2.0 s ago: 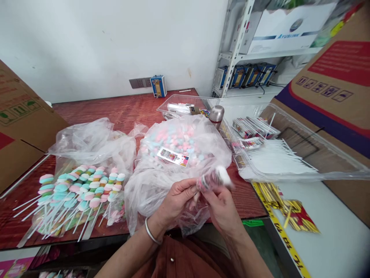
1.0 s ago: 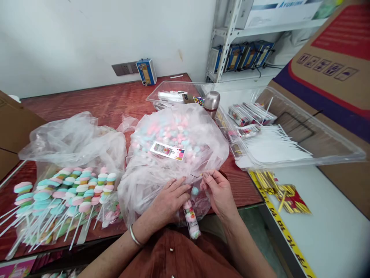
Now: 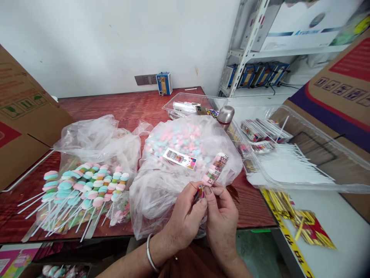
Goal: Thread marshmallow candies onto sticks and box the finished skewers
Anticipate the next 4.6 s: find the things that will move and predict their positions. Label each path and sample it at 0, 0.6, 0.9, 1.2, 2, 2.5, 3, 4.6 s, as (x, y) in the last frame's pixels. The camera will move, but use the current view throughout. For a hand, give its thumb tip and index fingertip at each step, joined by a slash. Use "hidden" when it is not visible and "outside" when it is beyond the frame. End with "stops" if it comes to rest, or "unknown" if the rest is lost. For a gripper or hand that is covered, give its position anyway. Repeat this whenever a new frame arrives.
wrapped marshmallow skewer: (214, 172) (214, 178) (215, 183) (217, 177) (213, 169) (210, 168) (206, 178) (190, 182)
gold twist tie: (202, 191) (200, 195) (198, 203) (200, 187) (198, 180) (198, 177) hidden (190, 208)
left hand: (206, 198)/(212, 189) (201, 185)/(200, 196) (205, 195)/(200, 204) (204, 191)/(205, 199) (193, 182)/(200, 177) (194, 183)/(201, 178) (196, 184)/(195, 185) (192, 176)/(209, 175)
right hand: (207, 190)/(204, 192) (205, 195)/(206, 197) (201, 201)/(199, 187) (204, 192)/(204, 181) (201, 183)/(205, 177) (200, 179)/(203, 173) (201, 192)/(210, 171) (200, 211)/(191, 209)

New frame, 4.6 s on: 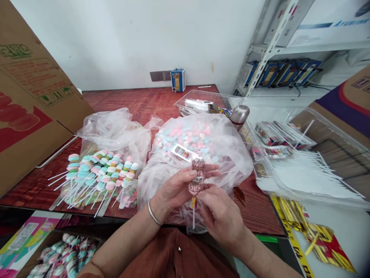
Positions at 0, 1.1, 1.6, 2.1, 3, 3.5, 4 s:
wrapped marshmallow skewer: (197, 177) (87, 203) hidden hidden hidden hidden hidden
printed clear candy wrapper: hidden hidden hidden (186, 155) (183, 163) (176, 165) (171, 166)
left hand: (199, 171)/(216, 173) (93, 208)/(92, 202) unknown

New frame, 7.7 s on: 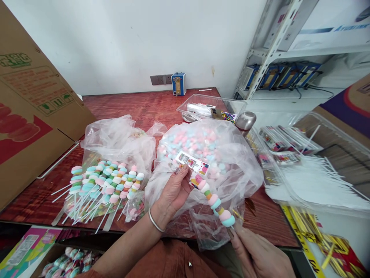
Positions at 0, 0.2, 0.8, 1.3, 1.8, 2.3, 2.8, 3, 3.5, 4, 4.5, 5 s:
printed clear candy wrapper: (187, 172) (186, 173) (191, 168) (192, 168) (194, 169) (196, 169) (206, 166) (201, 167) (207, 176) (216, 180) (217, 181) (219, 177)
marshmallow skewer with blue bottom candy: (214, 202) (213, 204) (214, 200) (213, 201) (210, 205) (214, 202) (217, 191) (214, 190) (212, 190) (216, 178) (216, 180) (219, 174)
left hand: (189, 166)/(187, 164) (189, 165)/(188, 166) (197, 162)/(199, 167) (193, 162)/(201, 168) (193, 164)/(203, 169) (201, 166)/(207, 172) (207, 169)/(212, 167) (206, 162)/(208, 162) (207, 167)/(214, 173) (225, 184)/(228, 190) (229, 189)/(231, 189) (228, 196)/(232, 192)
right hand: (234, 241)/(224, 221) (231, 242)/(221, 227) (225, 231)/(220, 223) (227, 226)/(218, 235) (226, 230)/(219, 244) (230, 227)/(221, 238) (224, 217)/(220, 230) (224, 218)/(222, 211) (227, 212)/(219, 225) (226, 202)/(220, 214) (224, 210)/(217, 207) (225, 206)/(216, 207)

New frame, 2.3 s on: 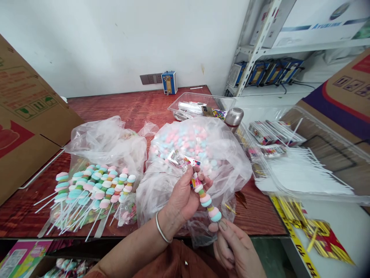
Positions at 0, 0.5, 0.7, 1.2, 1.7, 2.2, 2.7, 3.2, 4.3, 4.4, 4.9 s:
printed clear candy wrapper: (187, 167) (195, 163) (191, 165) (197, 173) (206, 177) (207, 178) (209, 174) (210, 177) (198, 170) (195, 163) (194, 170)
marshmallow skewer with blue bottom candy: (205, 198) (207, 188) (204, 187) (203, 187) (206, 175) (207, 176) (208, 170) (210, 177) (198, 170) (195, 164) (194, 171)
left hand: (191, 164)/(197, 169) (196, 166)/(202, 164) (195, 160)/(198, 159) (197, 165)/(204, 170) (214, 180)/(217, 186) (218, 185)/(221, 185) (217, 192)/(221, 187) (217, 200)/(220, 198) (202, 182)/(202, 180) (200, 175)/(199, 173) (198, 191)/(197, 190)
right hand: (221, 222)/(213, 233) (215, 212)/(212, 225) (215, 213)/(213, 206) (217, 208)/(210, 221) (216, 198)/(211, 209) (215, 206)/(209, 203) (216, 202)/(208, 204) (219, 201)/(215, 211) (240, 215)/(236, 209) (238, 211)/(232, 203) (241, 213)/(230, 203)

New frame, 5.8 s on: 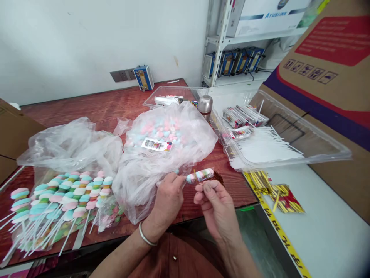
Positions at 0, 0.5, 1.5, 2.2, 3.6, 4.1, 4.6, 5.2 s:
printed clear candy wrapper: (199, 176) (199, 169) (194, 163) (182, 206) outside hidden hidden hidden
marshmallow skewer with blue bottom candy: (199, 176) (199, 169) (194, 163) (183, 204) outside hidden hidden hidden
gold twist tie: (195, 177) (187, 179) (184, 177) (193, 177) hidden hidden hidden hidden
printed clear candy wrapper: hidden hidden hidden hidden hidden hidden (157, 146) (163, 152)
left hand: (180, 182)/(188, 184) (184, 179)/(189, 178) (187, 178)/(195, 177) (178, 192)/(193, 199) outside/(35, 271) unknown
right hand: (205, 185)/(206, 186) (191, 181)/(192, 185) (188, 178)/(190, 177) (196, 184)/(192, 185) (106, 254)/(109, 238) (142, 208)/(144, 208) (168, 145)/(170, 143) (167, 147)/(163, 150)

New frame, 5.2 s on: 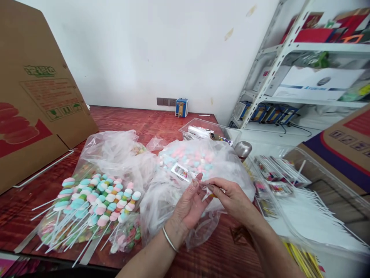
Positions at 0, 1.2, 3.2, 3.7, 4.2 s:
printed clear candy wrapper: (202, 188) (174, 214) (152, 200) (163, 202) (175, 208)
left hand: (199, 183)/(200, 178) (165, 200)/(164, 205) (151, 189)/(149, 190) (166, 189)/(163, 190) (176, 191)/(178, 192)
right hand: (209, 184)/(202, 185) (206, 219)/(197, 211) unknown

